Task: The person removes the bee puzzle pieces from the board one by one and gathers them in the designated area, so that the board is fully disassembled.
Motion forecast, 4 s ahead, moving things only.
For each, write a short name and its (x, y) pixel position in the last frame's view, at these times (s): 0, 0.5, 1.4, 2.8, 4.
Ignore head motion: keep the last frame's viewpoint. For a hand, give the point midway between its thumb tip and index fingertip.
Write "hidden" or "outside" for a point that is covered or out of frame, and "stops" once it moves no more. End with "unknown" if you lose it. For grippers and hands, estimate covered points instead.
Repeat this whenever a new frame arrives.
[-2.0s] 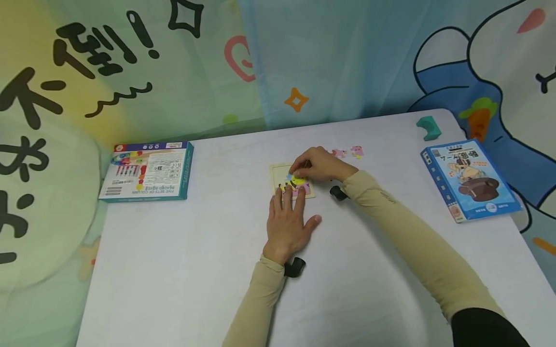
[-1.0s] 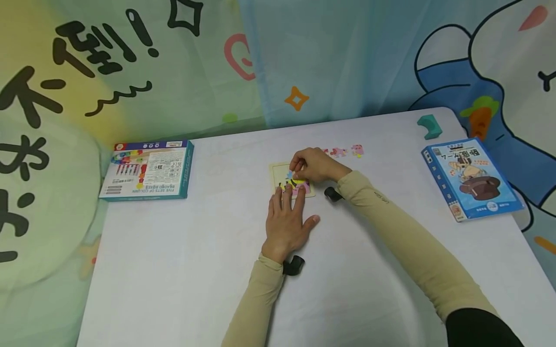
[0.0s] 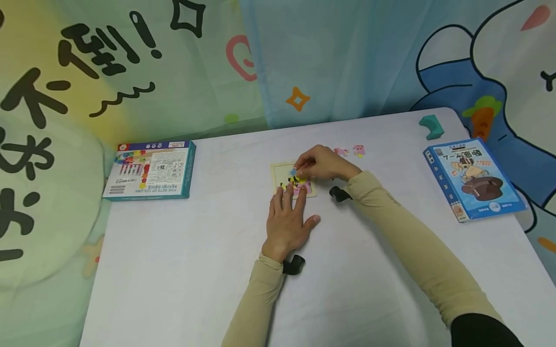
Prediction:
striped bee body puzzle piece with blue wing: (295, 177) (314, 161) (346, 158) (355, 171) (347, 170)
right hand: (303, 172) (322, 156) (354, 158) (362, 170) (356, 169)

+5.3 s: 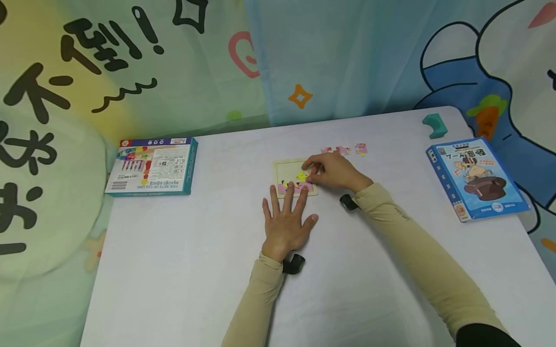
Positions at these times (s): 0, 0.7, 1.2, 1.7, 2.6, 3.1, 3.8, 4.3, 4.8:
yellow bee face puzzle piece: (303, 176) (303, 175) (305, 171) (322, 163) (367, 159) (368, 167) (366, 168) stops
right hand: (311, 174) (311, 175) (314, 171) (332, 160) (376, 159) (377, 164) (374, 165) (365, 159) (322, 154)

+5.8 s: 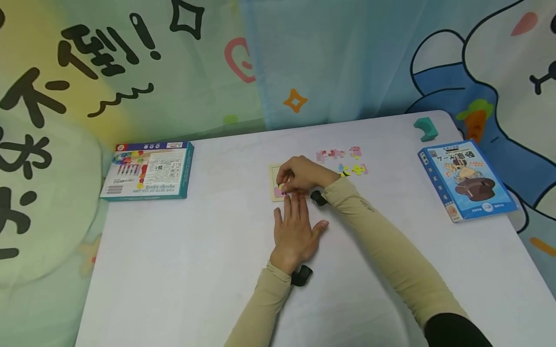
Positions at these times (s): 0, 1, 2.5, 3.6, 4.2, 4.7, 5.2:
pink corner puzzle piece with bee tail: (280, 191) (296, 169) (332, 185) (329, 193) stops
right hand: (288, 187) (305, 169) (339, 183) (336, 193) (319, 177) (294, 176) (293, 186)

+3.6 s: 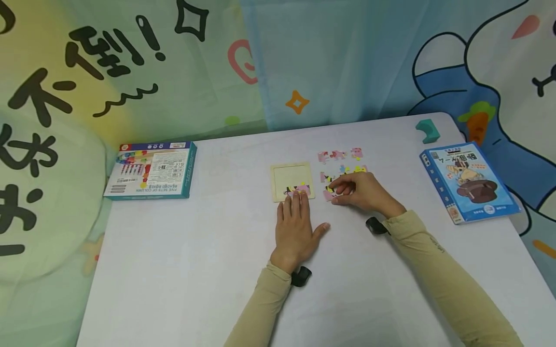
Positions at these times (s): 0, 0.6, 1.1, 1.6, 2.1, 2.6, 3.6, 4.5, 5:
pink edge puzzle piece with black stripes: (291, 190) (291, 190) (291, 190) (292, 193) (292, 191) (289, 190) (335, 175) (348, 189) (347, 192)
right hand: (338, 194) (321, 177) (296, 177) (295, 187) (294, 190) (293, 187) (340, 170) (355, 187) (354, 191)

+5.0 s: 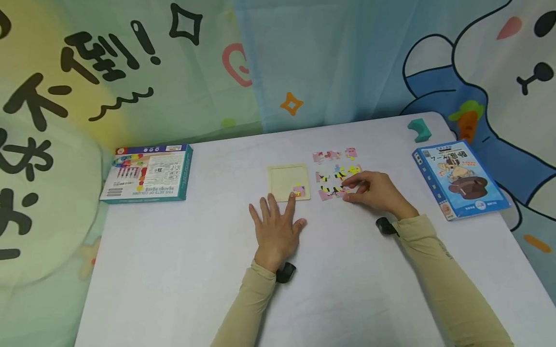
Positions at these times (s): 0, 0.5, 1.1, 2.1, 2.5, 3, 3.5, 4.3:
pink corner puzzle piece with yellow spot: (299, 191) (299, 191) (299, 191) (297, 190) (298, 190) (295, 191) (306, 187) (372, 187)
right hand: (349, 190) (353, 190) (352, 187) (304, 188) (303, 188) (301, 189) (312, 183) (376, 183)

